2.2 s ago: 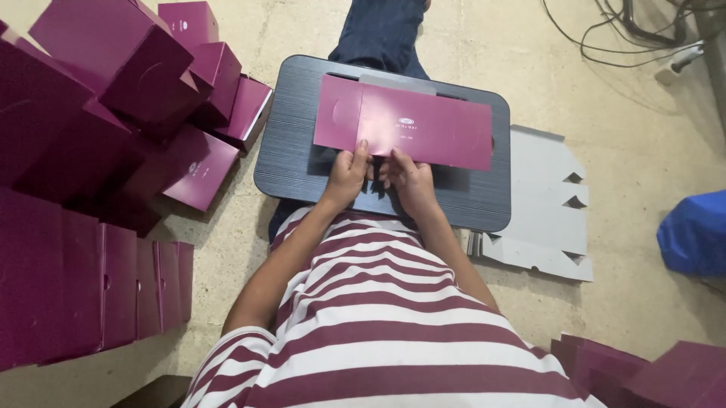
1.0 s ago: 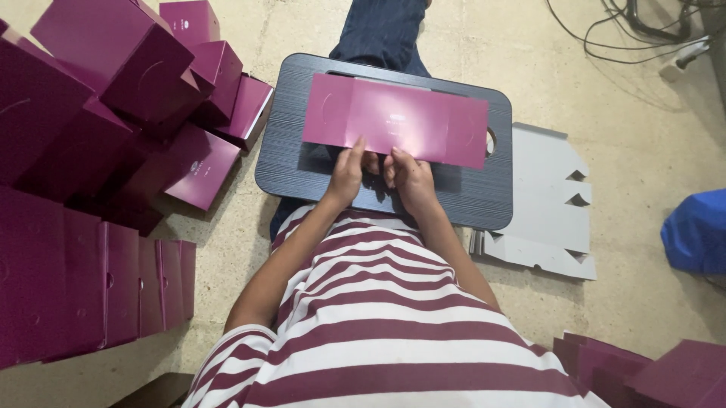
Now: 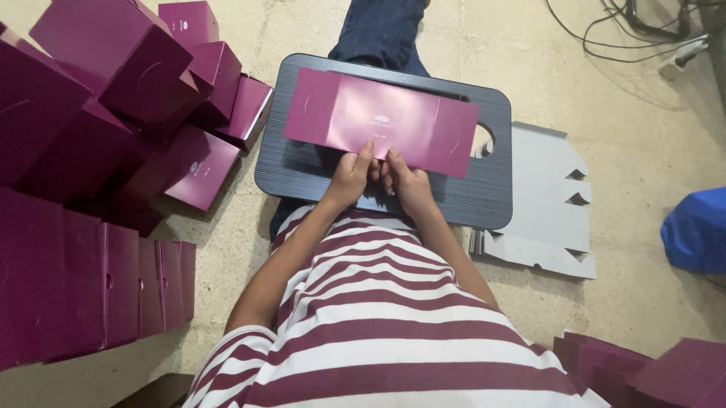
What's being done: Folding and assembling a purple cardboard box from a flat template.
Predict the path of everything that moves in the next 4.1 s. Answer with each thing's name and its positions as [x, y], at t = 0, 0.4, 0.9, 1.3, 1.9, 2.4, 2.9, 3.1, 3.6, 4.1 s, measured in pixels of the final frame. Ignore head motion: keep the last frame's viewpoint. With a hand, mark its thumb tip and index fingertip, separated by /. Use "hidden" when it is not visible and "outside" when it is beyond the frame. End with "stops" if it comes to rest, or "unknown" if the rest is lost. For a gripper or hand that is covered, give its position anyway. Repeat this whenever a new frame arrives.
purple cardboard box template: [381, 120] [374, 114] [368, 110] [377, 105] [390, 105] [407, 129] [384, 130] [385, 130] [390, 127] [365, 124]
left hand: [370, 142]/[380, 172] [363, 140]/[380, 166] [370, 140]/[381, 168] [356, 140]/[363, 136] [334, 124]/[355, 116] [348, 124]/[368, 134] [353, 126]/[391, 131] [346, 129]/[382, 122] [331, 134]/[373, 115] [343, 126]/[389, 127]
right hand: [395, 150]/[382, 172] [397, 150]/[385, 171] [395, 154]/[381, 170] [390, 159]/[379, 172] [361, 154]/[375, 143] [380, 160]/[384, 128] [394, 166]/[401, 120] [395, 161]/[403, 119] [408, 156]/[413, 116] [404, 150]/[412, 115]

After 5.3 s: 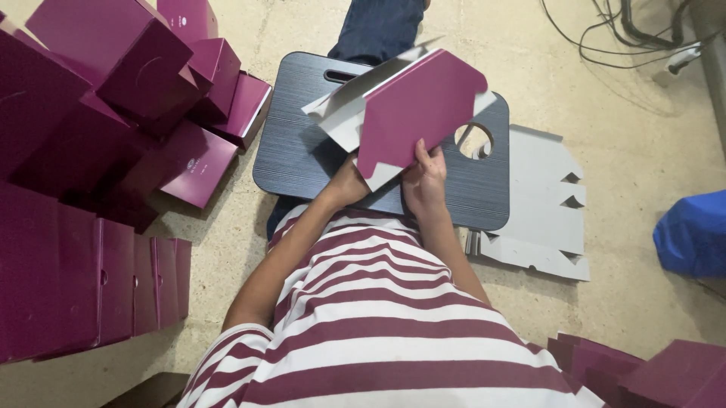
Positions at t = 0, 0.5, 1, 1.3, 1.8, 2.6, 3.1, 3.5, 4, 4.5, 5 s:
purple cardboard box template: [403, 111] [413, 114] [415, 118] [412, 121] [412, 123] [398, 120] [391, 117] [382, 111] [375, 115] [371, 116] [369, 115]
left hand: [399, 157]/[390, 145] [391, 160]/[392, 156] [386, 149]/[386, 173] [375, 148]/[372, 173] [375, 145]/[380, 179] [370, 143]/[381, 170] [374, 144]/[383, 175] [366, 137]/[376, 162] [368, 140]/[378, 171] [361, 136]/[377, 162] [355, 135]/[375, 159]
right hand: [422, 137]/[423, 131] [405, 144]/[411, 135] [397, 153]/[385, 163] [394, 153]/[381, 170] [392, 153]/[380, 181] [395, 150]/[386, 175] [399, 148]/[385, 174] [404, 147]/[391, 169] [401, 150]/[382, 171] [403, 150]/[382, 169] [408, 149]/[392, 164]

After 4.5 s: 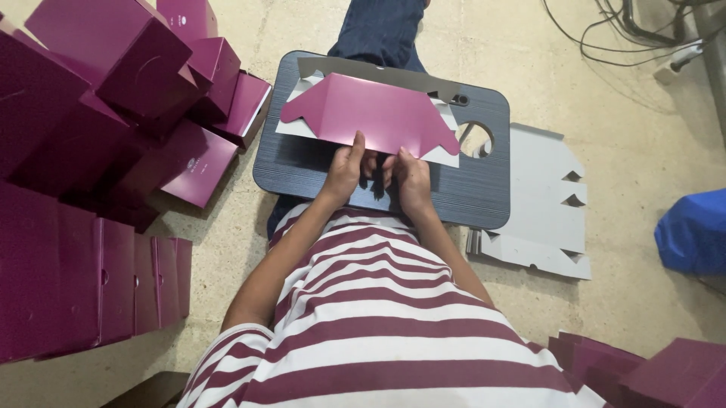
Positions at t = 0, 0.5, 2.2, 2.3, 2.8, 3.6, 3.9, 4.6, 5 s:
purple cardboard box template: [370, 113] [368, 112] [406, 99] [397, 101] [327, 137] [314, 144] [345, 131] [364, 101] [374, 91]
left hand: [360, 134]/[377, 160] [355, 132]/[375, 156] [294, 149]/[340, 109] [290, 146]/[339, 110] [306, 131]/[336, 111] [320, 139]/[332, 124] [324, 147]/[331, 134] [330, 131]/[335, 117] [353, 131]/[347, 123]
right hand: [402, 148]/[381, 167] [407, 146]/[392, 162] [394, 165]/[393, 173] [393, 165]/[391, 167] [381, 161]/[383, 134] [384, 161]/[392, 137] [412, 159]/[420, 150] [446, 151]/[455, 133] [417, 165]/[409, 175]

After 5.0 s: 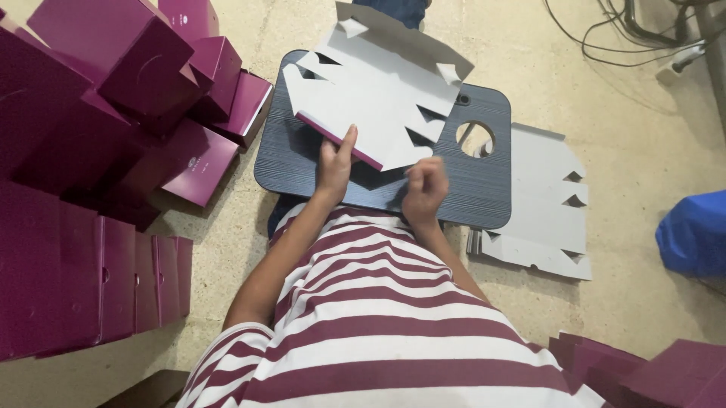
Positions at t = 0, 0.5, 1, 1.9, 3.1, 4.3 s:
purple cardboard box template: [374, 91] [359, 81] [361, 84] [365, 88] [392, 95] [404, 95]
left hand: [353, 131]/[347, 123] [362, 133]/[350, 117] [374, 139]/[360, 121] [377, 148]/[379, 162] [368, 138]/[378, 169] [373, 139]/[379, 173]
right hand: [418, 165]/[409, 175] [388, 156]/[379, 174] [402, 149]/[387, 162] [401, 151]/[389, 175] [410, 152]/[393, 172] [400, 155]/[390, 171]

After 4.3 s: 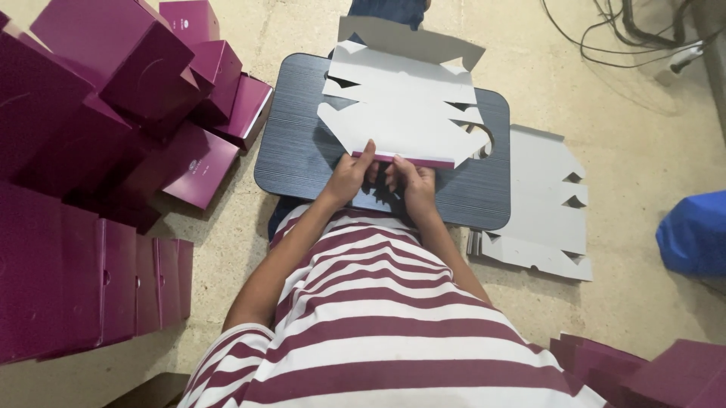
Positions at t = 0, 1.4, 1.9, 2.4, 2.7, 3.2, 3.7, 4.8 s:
purple cardboard box template: [403, 96] [421, 124] [447, 130] [430, 125] [427, 123] [434, 126] [441, 123] [443, 126]
left hand: [373, 140]/[379, 174] [296, 131]/[339, 114] [359, 129]/[355, 120] [332, 125]/[348, 116] [325, 129]/[348, 122] [348, 133]/[355, 134] [362, 136]/[365, 146] [369, 147]/[384, 157]
right hand: [399, 156]/[389, 172] [497, 163]/[501, 166] [532, 138]/[530, 132] [535, 133]/[539, 123] [381, 214]/[372, 213] [374, 155]/[367, 156] [385, 155]/[381, 158] [399, 145]/[380, 165]

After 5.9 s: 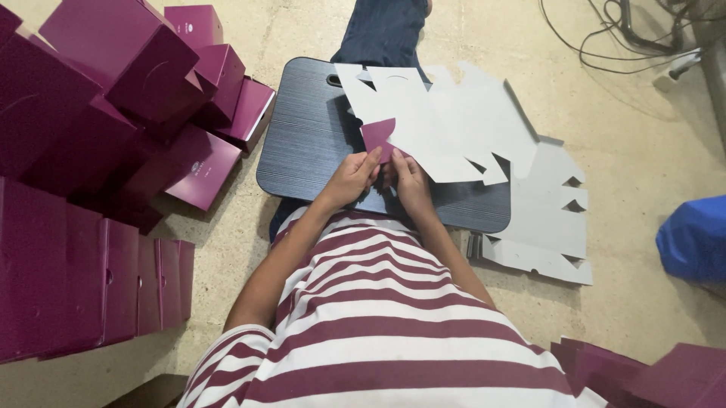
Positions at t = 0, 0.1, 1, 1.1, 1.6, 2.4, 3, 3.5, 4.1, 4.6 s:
purple cardboard box template: [437, 122] [437, 122] [435, 124] [436, 122] [440, 120] [424, 126] [426, 126] [413, 124] [407, 124] [402, 123]
left hand: [381, 150]/[375, 180] [381, 148]/[374, 181] [364, 141]/[359, 169] [364, 142]/[357, 170] [380, 149]/[391, 170] [372, 158]/[376, 165] [368, 145]/[380, 164] [366, 145]/[379, 173] [368, 144]/[381, 173] [354, 139]/[373, 164]
right hand: [396, 149]/[386, 169] [395, 150]/[385, 170] [408, 151]/[382, 157] [411, 150]/[386, 157] [408, 148]/[398, 161] [388, 153]/[380, 177] [402, 150]/[392, 165] [394, 152]/[382, 168] stops

